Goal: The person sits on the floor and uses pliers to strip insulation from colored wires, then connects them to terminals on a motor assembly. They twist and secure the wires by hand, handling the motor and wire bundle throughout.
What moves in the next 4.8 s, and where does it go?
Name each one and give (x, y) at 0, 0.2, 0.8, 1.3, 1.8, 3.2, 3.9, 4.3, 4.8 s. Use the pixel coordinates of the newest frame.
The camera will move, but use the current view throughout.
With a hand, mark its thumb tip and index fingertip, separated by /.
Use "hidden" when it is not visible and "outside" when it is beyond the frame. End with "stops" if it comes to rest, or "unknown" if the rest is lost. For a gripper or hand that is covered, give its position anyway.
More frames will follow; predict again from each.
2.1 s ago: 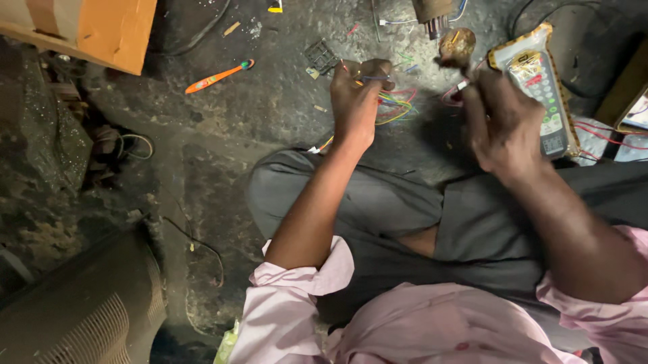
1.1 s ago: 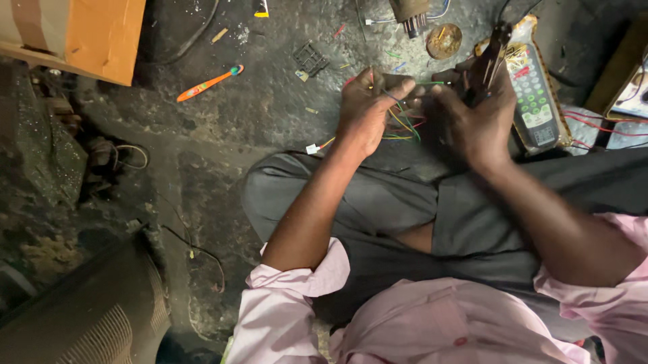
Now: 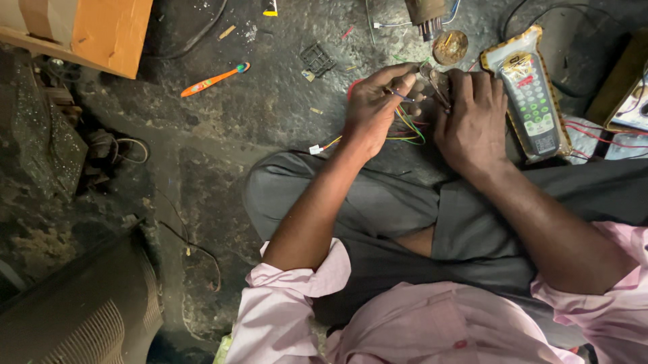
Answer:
red-handled wire stripping pliers: (438, 91) (437, 90) (436, 87) (428, 96) (415, 124) hidden (431, 146) stops
colored wire bundle with white connector: (400, 119) (400, 119) (393, 121) (381, 117) (382, 107) (387, 110) (407, 111) (409, 120) (413, 110)
left hand: (411, 79)/(416, 67) (411, 80)/(416, 68) (413, 83)/(416, 72) (427, 92)/(402, 90) (397, 81)/(386, 52) (413, 101)/(415, 94) (423, 100)/(421, 47) (424, 116)/(430, 47) (397, 72)/(434, 61)
right hand: (442, 109)/(453, 75) (444, 109)/(453, 82) (446, 108)/(454, 91) (428, 106)/(442, 102) (415, 139)/(436, 103) (456, 94)/(461, 75) (446, 124)/(456, 93) (430, 128)/(426, 111) (425, 124)/(431, 106)

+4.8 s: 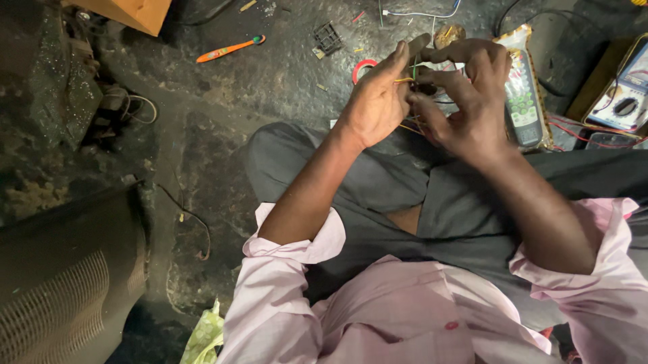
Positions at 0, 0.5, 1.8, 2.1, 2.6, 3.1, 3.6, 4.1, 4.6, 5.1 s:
colored wire bundle with white connector: (411, 85) (409, 90) outside outside outside outside outside outside outside outside
left hand: (400, 48)/(434, 43) (391, 49)/(432, 48) outside outside outside outside outside outside outside outside
right hand: (421, 99)/(428, 79) (414, 102)/(412, 88) outside outside outside outside outside outside outside outside

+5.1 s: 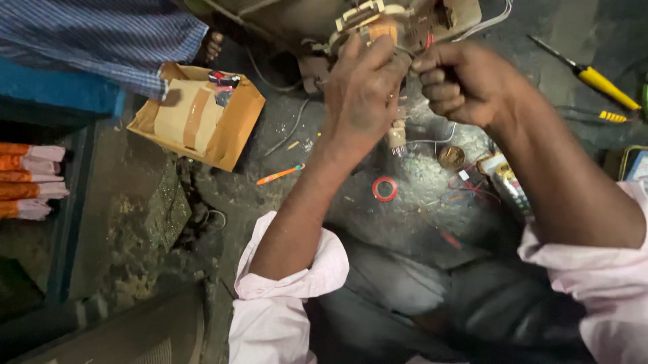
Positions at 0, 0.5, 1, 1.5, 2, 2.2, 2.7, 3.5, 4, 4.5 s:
colored wire bundle with white connector: (400, 91) (400, 92) (400, 94) (400, 94) (399, 93) (392, 99) (391, 101) (402, 94) (393, 93) (387, 96)
right hand: (422, 69)/(421, 75) (421, 77)/(424, 63) (427, 74)/(434, 56) (425, 65)/(422, 70) (419, 74)/(423, 65) (416, 75)/(419, 74) (415, 86)/(422, 66) (416, 69)/(419, 65) (414, 90)/(415, 66) (518, 41)/(496, 42)

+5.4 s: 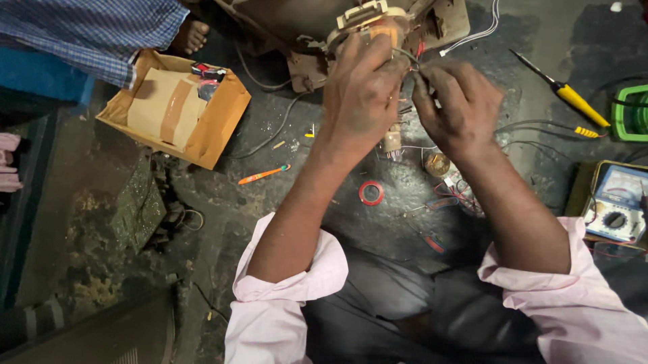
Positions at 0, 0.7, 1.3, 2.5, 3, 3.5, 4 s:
colored wire bundle with white connector: (399, 91) (399, 92) (390, 101) (351, 147) (341, 141) (333, 152) (337, 147)
left hand: (398, 78)/(404, 62) (396, 79)/(403, 61) (398, 79)/(398, 39) (316, 108)/(327, 89) (336, 128)/(331, 97) (339, 130)/(332, 108) (343, 148)/(341, 123)
right hand: (416, 77)/(425, 68) (422, 78)/(424, 65) (433, 75)/(437, 82) (374, 148)/(371, 126) (340, 164)/(325, 148) (353, 145)/(354, 138) (364, 123)/(367, 136)

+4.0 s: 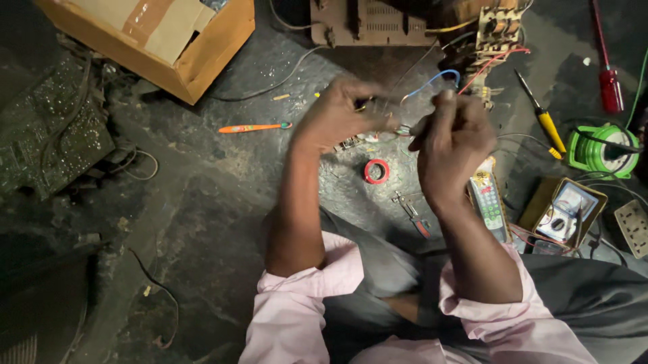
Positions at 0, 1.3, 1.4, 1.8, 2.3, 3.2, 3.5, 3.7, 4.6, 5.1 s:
colored wire bundle with white connector: (391, 113) (394, 107) (401, 105) (418, 88) (429, 93) hidden hidden hidden (382, 105) (381, 105)
left hand: (396, 116)/(399, 88) (404, 61)/(414, 51) (416, 57)/(423, 50) (435, 29)/(445, 17) (448, 44)/(462, 32) unknown
right hand: (443, 93)/(433, 109) (464, 72)/(461, 45) (467, 73)/(468, 47) (471, 79)/(476, 48) (482, 62)/(482, 41) (421, 80)/(428, 72) (412, 55)/(417, 56) (473, 44)/(471, 52) (497, 46)/(497, 25) (495, 53)/(483, 29)

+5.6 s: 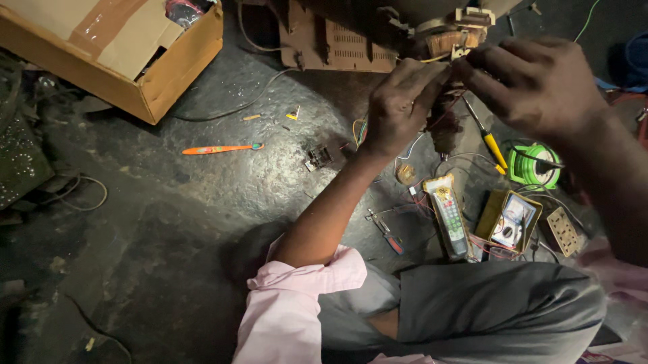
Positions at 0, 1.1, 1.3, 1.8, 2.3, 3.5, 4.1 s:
right hand: (479, 82)/(465, 64) (480, 71)/(481, 51) (478, 86)/(466, 68) (489, 82)/(463, 69) (480, 83)/(463, 70) (469, 63)/(461, 72) (481, 83)/(468, 67)

